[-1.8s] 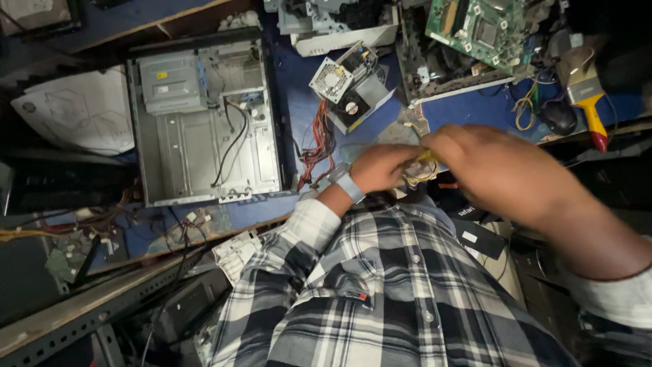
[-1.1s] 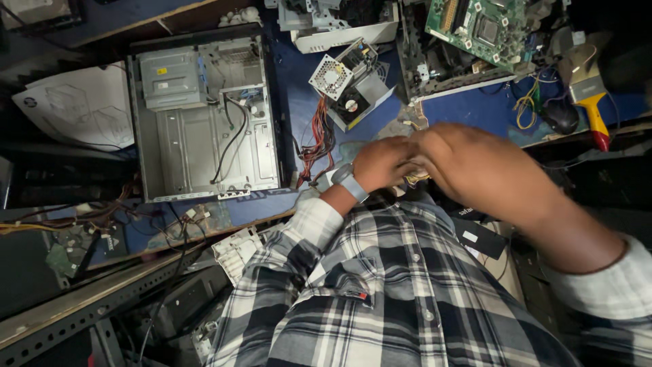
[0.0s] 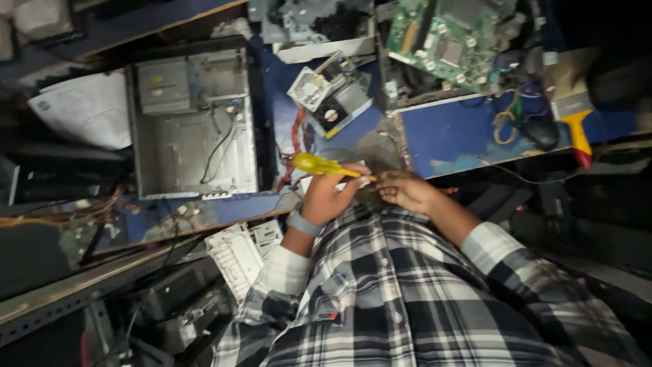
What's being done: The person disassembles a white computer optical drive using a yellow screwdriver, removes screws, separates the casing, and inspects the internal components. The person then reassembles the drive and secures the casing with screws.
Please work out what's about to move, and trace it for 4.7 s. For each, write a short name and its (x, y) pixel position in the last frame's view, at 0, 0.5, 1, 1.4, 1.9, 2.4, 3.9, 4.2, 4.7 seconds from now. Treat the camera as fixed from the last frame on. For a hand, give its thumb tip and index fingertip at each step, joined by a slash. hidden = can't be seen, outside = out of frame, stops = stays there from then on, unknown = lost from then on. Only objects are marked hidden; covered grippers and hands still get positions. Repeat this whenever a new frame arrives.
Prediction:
yellow screwdriver: (330, 168) (324, 176) (290, 187) (263, 209) (264, 208) (290, 184) (284, 197) (289, 194) (296, 189)
gray metal power supply with yellow wires: (341, 175) (341, 175) (341, 175) (341, 175) (341, 175) (341, 175) (331, 186) (333, 184) (335, 182)
left hand: (363, 180)/(365, 172) (364, 180)/(364, 174) (331, 182)/(330, 178) (291, 198)/(288, 192) (291, 199)/(289, 194) (305, 191)/(299, 185) (309, 191)/(302, 182) (308, 194)/(304, 183) (302, 196)/(300, 188)
right hand: (385, 175)/(377, 175) (392, 177)/(385, 175) (445, 135)/(442, 133) (458, 125)/(460, 120) (463, 129)/(464, 125) (325, 179)/(318, 160) (289, 205)/(277, 188) (277, 228)/(259, 206) (289, 211)/(262, 188)

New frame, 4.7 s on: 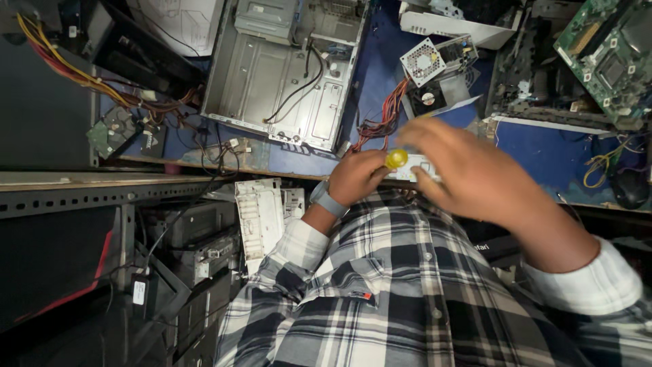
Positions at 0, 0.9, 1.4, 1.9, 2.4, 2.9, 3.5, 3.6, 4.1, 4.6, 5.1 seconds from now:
yellow screwdriver: (396, 160) (348, 164) (357, 146) (370, 143) (364, 119) (362, 118) (362, 132) stops
gray metal power supply with yellow wires: (413, 169) (415, 167) (415, 167) (415, 168) (407, 166) (428, 163) (428, 166) (427, 167) (432, 165) (439, 168) (444, 166)
left hand: (390, 170)/(392, 161) (388, 173)/(387, 167) (346, 176)/(344, 168) (355, 165)/(353, 155) (362, 149)/(364, 128) (372, 164)/(371, 136) (418, 176)/(423, 157) (420, 185)/(425, 164) (428, 198)/(421, 134) (428, 196)/(421, 137) (433, 187)/(427, 137)
right hand: (418, 177)/(404, 141) (411, 171)/(403, 171) (545, 154)/(546, 158) (443, 178)/(452, 149) (412, 182)/(415, 162) (432, 165)/(441, 147) (446, 157)/(439, 162) (448, 166)/(448, 156) (451, 192)/(457, 139) (457, 192)/(465, 142) (473, 188)/(480, 138)

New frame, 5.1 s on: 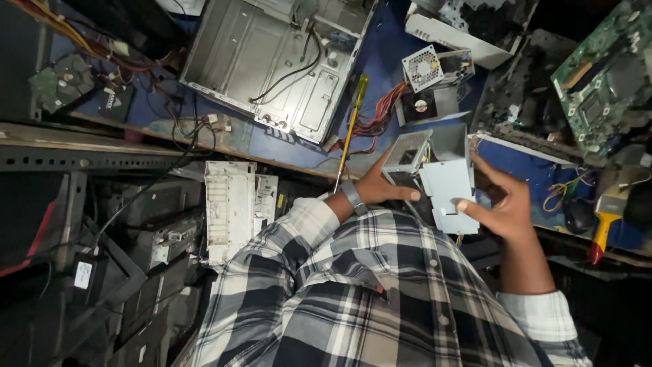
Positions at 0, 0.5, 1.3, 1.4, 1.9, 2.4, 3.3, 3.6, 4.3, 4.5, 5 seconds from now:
gray metal power supply with yellow wires: (436, 178) (433, 178) (429, 175) (427, 176) (426, 175) (428, 166) (433, 149) (437, 153) (401, 131) (389, 134) (395, 142)
left hand: (416, 196)/(417, 145) (416, 188)/(417, 139) (417, 187)/(418, 140) (415, 185)/(415, 140) (416, 183)/(415, 139) (420, 167)/(415, 131) (400, 138)/(421, 122) (398, 139)/(424, 122) (380, 152)/(409, 135) (351, 152)/(395, 138) (379, 174)/(398, 142)
right hand: (458, 202)/(470, 155) (451, 197)/(463, 154) (439, 194)/(453, 151) (440, 193)/(454, 152) (434, 193)/(452, 154) (433, 183)/(453, 145) (436, 153)/(459, 134) (436, 157)/(467, 138) (458, 170)/(470, 138) (409, 212)/(428, 163) (416, 205)/(435, 154)

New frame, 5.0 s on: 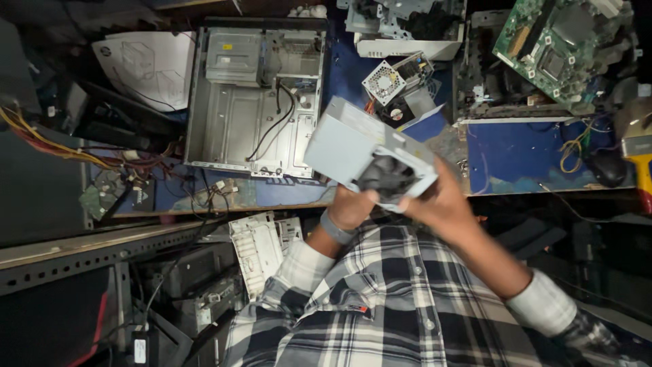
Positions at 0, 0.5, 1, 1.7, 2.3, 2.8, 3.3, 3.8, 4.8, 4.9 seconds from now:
gray metal power supply with yellow wires: (371, 155) (405, 206) (418, 200) (427, 192) (422, 194) (424, 194) (425, 195) (427, 201) (434, 203) (435, 204)
left hand: (363, 188)/(376, 154) (365, 178)/(423, 179) (398, 201)/(397, 149) (402, 193)/(397, 150) (404, 198)/(394, 151) (403, 196)/(394, 153) (411, 197)/(397, 153) (414, 213)/(398, 147) (395, 293)/(397, 186) (395, 294)/(399, 188)
right hand: (404, 207)/(411, 154) (444, 203)/(427, 152) (428, 200)/(425, 174) (432, 193)/(425, 176) (428, 194)/(423, 173) (429, 195)/(423, 174) (429, 194)/(424, 173) (428, 210)/(438, 170) (437, 220)/(437, 225) (437, 223)/(438, 229)

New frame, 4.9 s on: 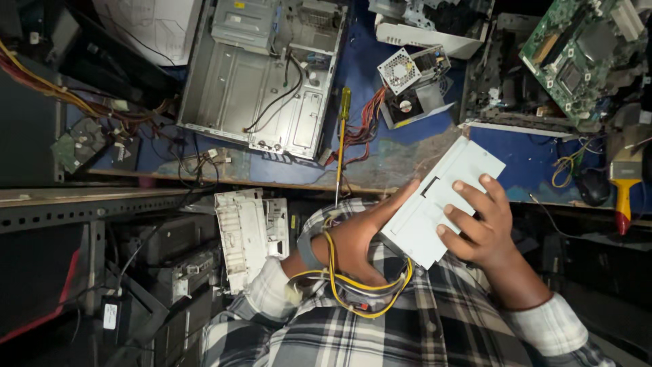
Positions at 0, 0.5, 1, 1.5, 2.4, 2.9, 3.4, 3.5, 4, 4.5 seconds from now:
gray metal power supply with yellow wires: (442, 202) (438, 212) (431, 211) (430, 214) (428, 221) (427, 218) (426, 207) (426, 203) (421, 198) (427, 189)
left hand: (392, 287)/(410, 181) (386, 225)/(414, 192) (387, 242)/(404, 205) (390, 240)/(410, 196) (400, 232)/(412, 189) (399, 218)/(414, 192) (377, 211)/(403, 187) (386, 225)/(395, 182) (396, 207)/(388, 175) (386, 182)/(395, 170)
right hand: (438, 221)/(441, 227) (425, 230)/(425, 236) (465, 203)/(479, 163) (464, 204)/(451, 179) (466, 206)/(455, 178) (461, 192)/(451, 168) (468, 180)/(443, 187) (469, 178)/(442, 186) (476, 179)/(439, 189) (472, 177)/(445, 174)

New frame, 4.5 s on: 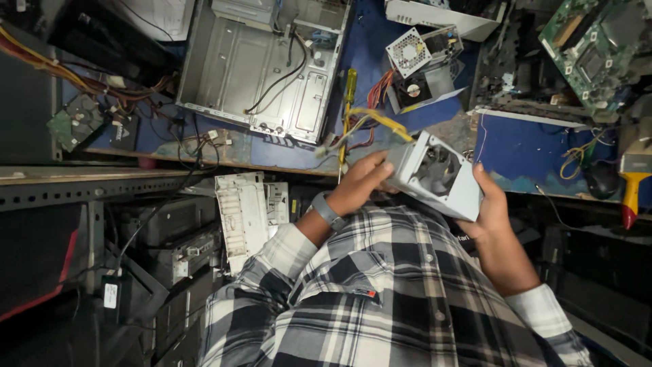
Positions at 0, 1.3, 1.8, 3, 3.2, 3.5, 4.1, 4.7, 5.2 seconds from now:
gray metal power supply with yellow wires: (433, 176) (455, 181) (488, 199) (520, 226) (518, 228) (515, 224) (518, 227) (526, 234) (519, 238)
left hand: (392, 168)/(402, 156) (413, 192)/(404, 143) (443, 231)/(423, 161) (491, 212)/(514, 186) (490, 210)/(512, 186) (486, 209)/(505, 188) (491, 216)/(510, 190) (501, 247)/(534, 198) (504, 246)/(536, 199)
right hand: (481, 166)/(452, 162) (494, 169)/(475, 155) (544, 226)/(525, 191) (531, 264)/(540, 209) (530, 259)/(540, 211) (529, 256)/(536, 211) (538, 262)/(544, 216) (553, 225)/(568, 204) (556, 209)/(523, 185)

